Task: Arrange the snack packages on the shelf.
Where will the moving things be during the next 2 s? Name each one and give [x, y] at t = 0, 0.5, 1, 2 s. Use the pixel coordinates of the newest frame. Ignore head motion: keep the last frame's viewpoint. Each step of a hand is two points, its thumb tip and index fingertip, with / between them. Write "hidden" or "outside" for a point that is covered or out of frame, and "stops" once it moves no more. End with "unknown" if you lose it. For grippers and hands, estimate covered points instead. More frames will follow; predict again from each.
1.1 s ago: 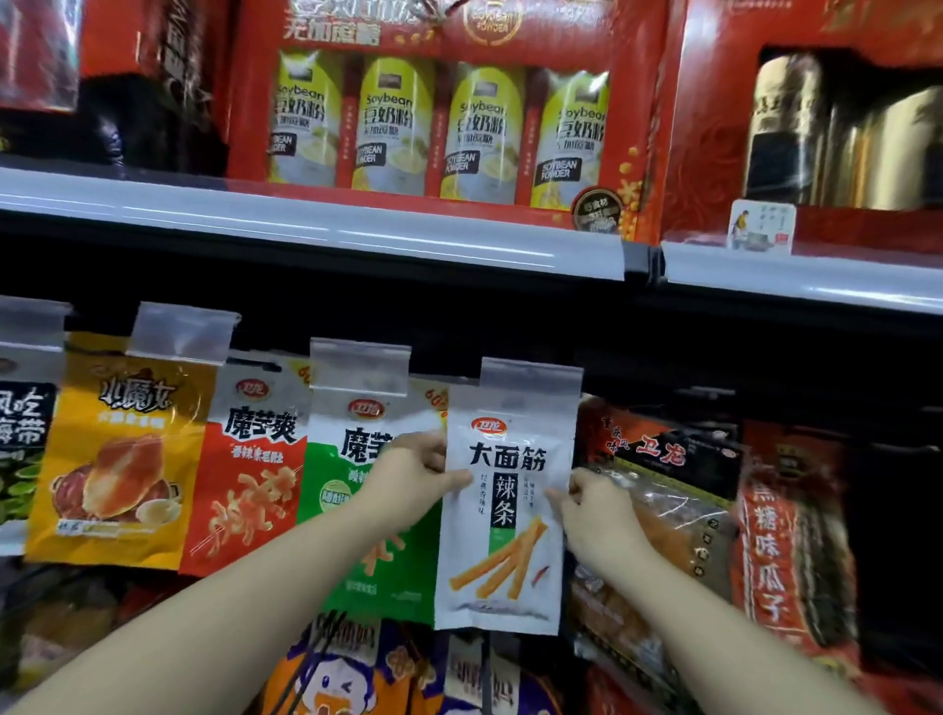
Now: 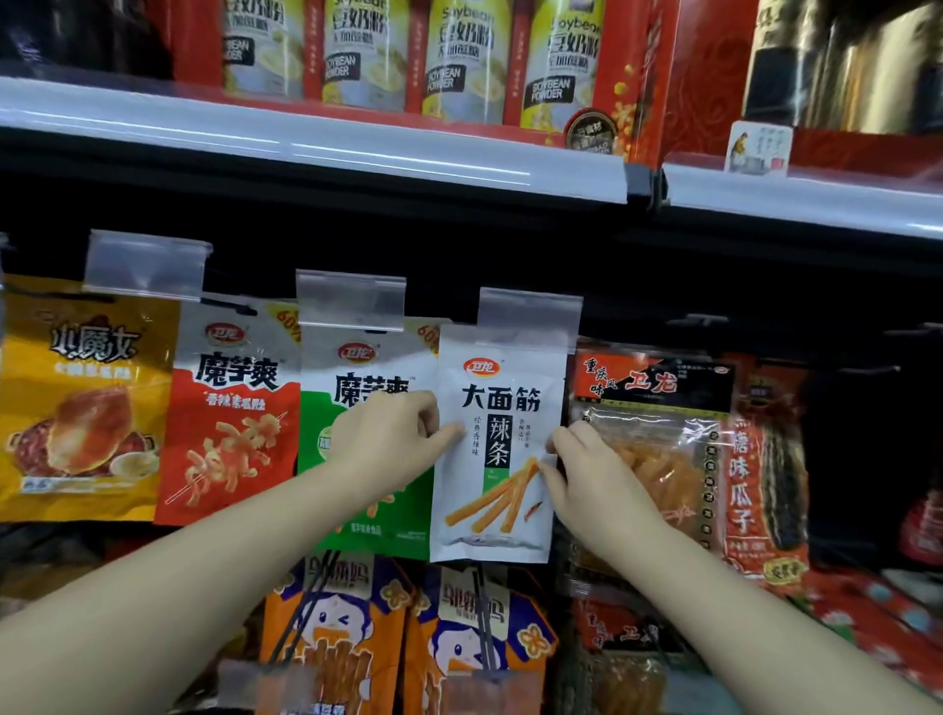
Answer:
left hand: [465, 416]/[432, 427] [574, 475]/[543, 461] [642, 478]/[614, 361] [587, 481]/[573, 417]
right hand: [539, 451]/[544, 445] [680, 512]/[693, 489] [674, 472]/[702, 382] [699, 463]/[700, 424]

